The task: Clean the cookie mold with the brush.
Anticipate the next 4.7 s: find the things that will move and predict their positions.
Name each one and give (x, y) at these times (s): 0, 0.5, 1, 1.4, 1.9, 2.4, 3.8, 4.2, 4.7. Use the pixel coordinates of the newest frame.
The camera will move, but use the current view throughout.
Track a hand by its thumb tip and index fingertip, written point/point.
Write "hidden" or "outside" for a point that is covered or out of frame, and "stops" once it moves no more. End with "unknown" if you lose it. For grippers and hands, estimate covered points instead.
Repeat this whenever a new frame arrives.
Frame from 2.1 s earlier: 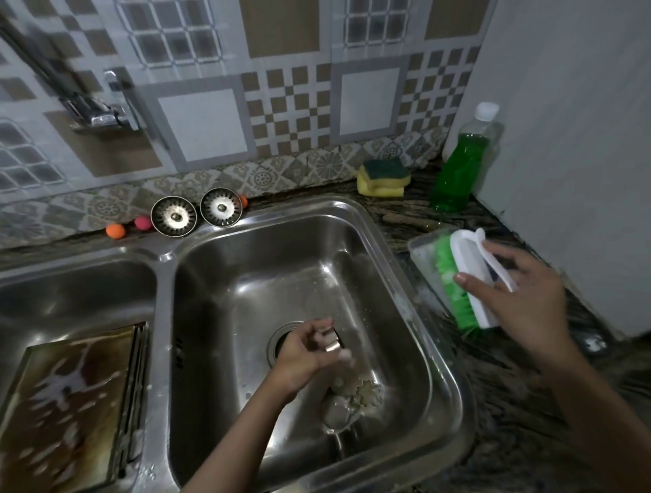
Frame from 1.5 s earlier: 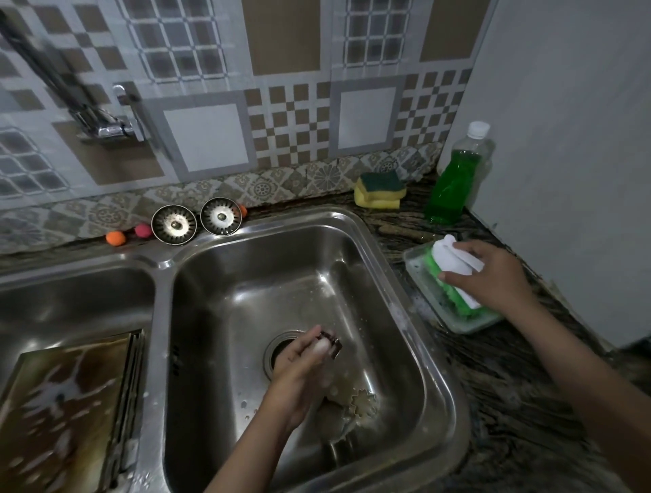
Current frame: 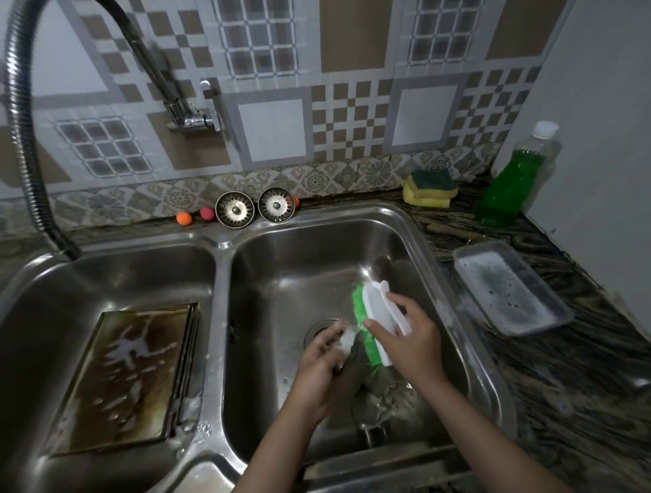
white scrub brush with green bristles: (376, 323) (355, 361) (346, 352) (346, 347) (371, 328) (366, 350) (529, 267) (506, 280) (416, 309)
elongated candy-shaped metal cookie mold: (344, 344) (322, 334) (319, 341) (316, 346) (229, 349) (189, 404) hidden (188, 421) (188, 421)
round metal cookie mold with stem: (370, 414) (370, 414) (370, 414) (370, 414) (370, 414) (370, 414) (390, 346) (380, 348) (376, 331)
left hand: (347, 353)/(347, 325) (323, 339)/(315, 318) (327, 334)/(333, 323) (314, 332)/(317, 320) (232, 325)/(241, 315) (187, 404)/(192, 398) (402, 350)/(393, 320) (380, 346)/(383, 327) (371, 324)/(377, 311)
right hand: (366, 321)/(384, 293) (349, 347)/(369, 329) (342, 349)/(357, 320) (343, 343)/(360, 317) (364, 324)/(385, 300) (355, 348)/(373, 320) (511, 265)/(529, 240) (492, 279)/(506, 252) (413, 304)/(424, 272)

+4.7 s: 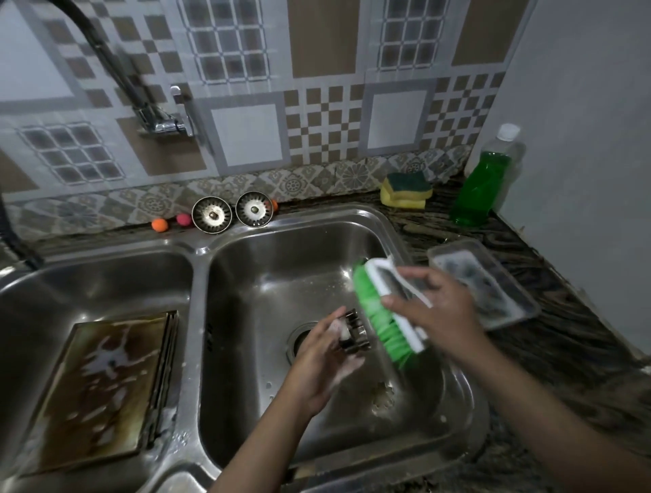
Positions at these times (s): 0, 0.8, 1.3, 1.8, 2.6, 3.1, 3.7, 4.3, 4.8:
white scrub brush with green bristles: (389, 308) (356, 319) (343, 336) (329, 328) (337, 336) (333, 357) (401, 326) (473, 300) (488, 281)
round metal cookie mold with stem: (352, 331) (328, 344) (305, 332) (304, 332) (186, 355) (164, 408) (167, 415) stops
flower-shaped metal cookie mold: (384, 397) (384, 397) (384, 397) (384, 397) (384, 397) (384, 397) (384, 397) (387, 388) (364, 330)
left hand: (347, 325)/(354, 312) (329, 334)/(333, 321) (323, 329)/(292, 303) (309, 327)/(312, 315) (200, 345)/(187, 329) (170, 430)/(175, 374) (353, 376)/(348, 337) (388, 392)/(397, 373) (368, 337)/(372, 320)
right hand: (385, 303)/(396, 272) (348, 318)/(368, 290) (344, 327)/(354, 307) (328, 327)/(342, 300) (329, 335)/(346, 307) (322, 361)/(338, 326) (395, 320)/(414, 296) (471, 301)/(492, 276) (468, 274)/(484, 249)

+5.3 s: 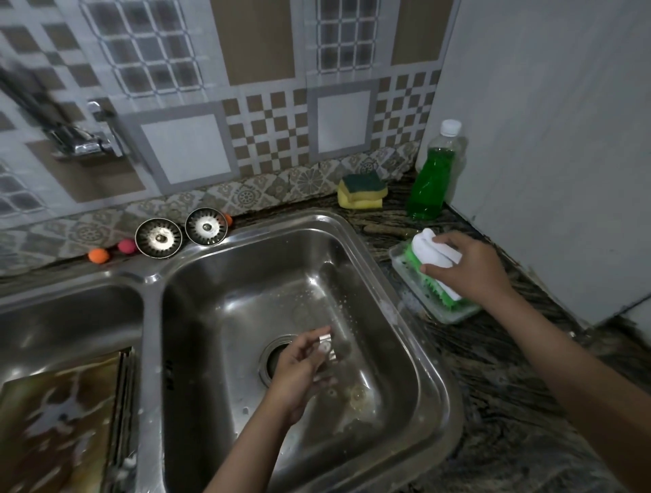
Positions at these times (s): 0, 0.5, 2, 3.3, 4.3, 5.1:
white scrub brush with green bristles: (434, 266) (321, 343) (303, 367) (283, 395) (328, 422) (503, 399)
flower-shaped metal cookie mold: (325, 348) hidden (280, 358) (88, 449) hidden hidden
left hand: (328, 345)/(333, 331) (314, 348)/(322, 329) (288, 359)/(284, 339) (118, 456)/(101, 428) (193, 449)/(155, 399) (185, 453)/(155, 408)
right hand: (420, 268)/(432, 240) (315, 349)/(327, 313) (309, 345)/(323, 329) (284, 390)/(292, 353) (328, 401)/(335, 363) (480, 392)/(496, 345)

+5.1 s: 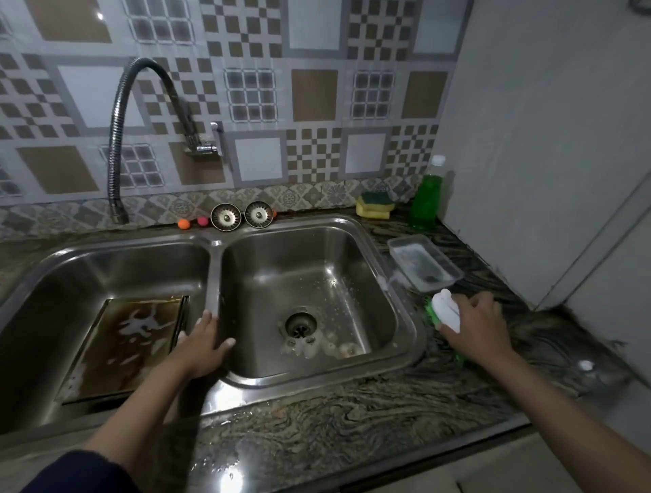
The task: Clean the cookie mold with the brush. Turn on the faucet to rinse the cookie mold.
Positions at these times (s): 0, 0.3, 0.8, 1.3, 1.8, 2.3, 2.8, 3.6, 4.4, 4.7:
chrome faucet lever handle: (218, 136) (218, 136) (218, 136) (213, 137) (216, 152) (209, 149) stops
left hand: (233, 338)/(215, 312) (207, 303)/(199, 289) (105, 216)/(105, 201) (117, 200)/(119, 182) (117, 201)/(115, 182) (108, 310)/(112, 295) (125, 369)/(127, 359) (136, 270)/(139, 262) (138, 272)/(147, 275) (124, 273)/(134, 266)
right hand: (438, 328)/(453, 300) (342, 299)/(349, 271) (196, 203)/(205, 187) (201, 140)/(204, 131) (215, 169)/(211, 160) (166, 328)/(159, 322) (174, 374)/(175, 367) (146, 283)/(143, 270) (153, 289)/(150, 274) (142, 284)/(136, 270)

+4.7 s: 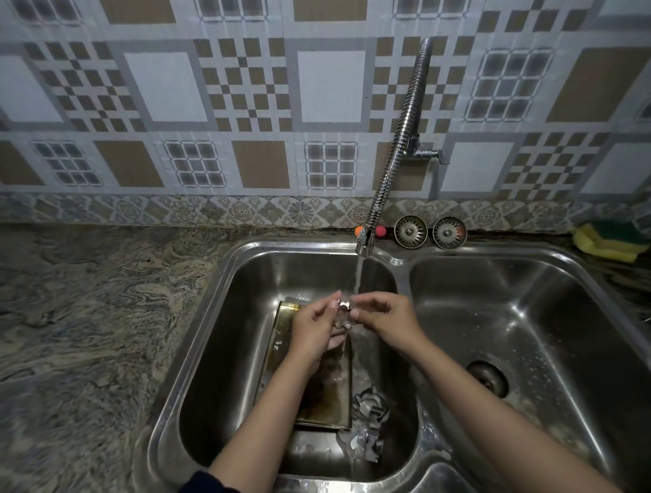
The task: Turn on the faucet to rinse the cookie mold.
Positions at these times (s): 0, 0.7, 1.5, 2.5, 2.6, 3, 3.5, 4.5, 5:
round metal cookie mold with stem: (371, 406) (371, 406) (371, 406) (373, 383) (374, 371) (363, 318) (361, 307) (360, 300) (338, 299)
flower-shaped metal cookie mold: (344, 312) (358, 303) (396, 286) (462, 443) stops
left hand: (337, 301)/(343, 291) (347, 301)/(358, 287) (349, 326)/(354, 319) (365, 387)/(374, 395) (369, 381)/(374, 381) (352, 324)/(359, 319) (351, 308)/(354, 291) (344, 302)/(347, 285) (322, 308)/(324, 291)
right hand: (351, 315)/(350, 300) (369, 308)/(368, 294) (413, 293)/(410, 281) (464, 382)/(460, 378) (455, 360)/(452, 354) (377, 326)/(367, 302) (370, 309)/(368, 291) (374, 305)/(371, 289) (349, 312)/(348, 294)

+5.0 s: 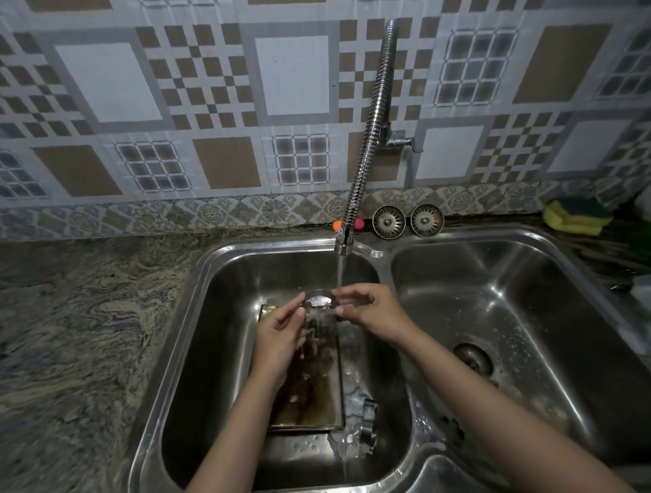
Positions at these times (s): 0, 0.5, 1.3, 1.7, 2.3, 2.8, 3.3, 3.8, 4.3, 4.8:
elongated candy-shaped metal cookie mold: (368, 426) (368, 426) (370, 427) (368, 396) (336, 308) (346, 296) (318, 302) (338, 307) (334, 314) (322, 306)
round metal cookie mold with stem: (320, 301) (361, 282) (452, 421) (453, 421) (453, 421) (453, 421) hidden hidden hidden hidden
left hand: (305, 311)/(306, 293) (323, 312)/(323, 292) (367, 434)/(370, 398) (366, 402)/(362, 383) (315, 298)/(315, 304) (321, 300)/(320, 284) (296, 307)/(295, 292) (315, 316)/(314, 307) (315, 328)/(310, 317) (305, 322)/(302, 306)
right hand: (333, 312)/(331, 294) (378, 287)/(379, 270) (459, 406)/(458, 410) (431, 341)/(429, 336) (358, 314)/(355, 304) (365, 306)/(365, 288) (338, 308)/(339, 292) (355, 319)/(358, 305) (354, 325)/(356, 313) (342, 320)/(347, 307)

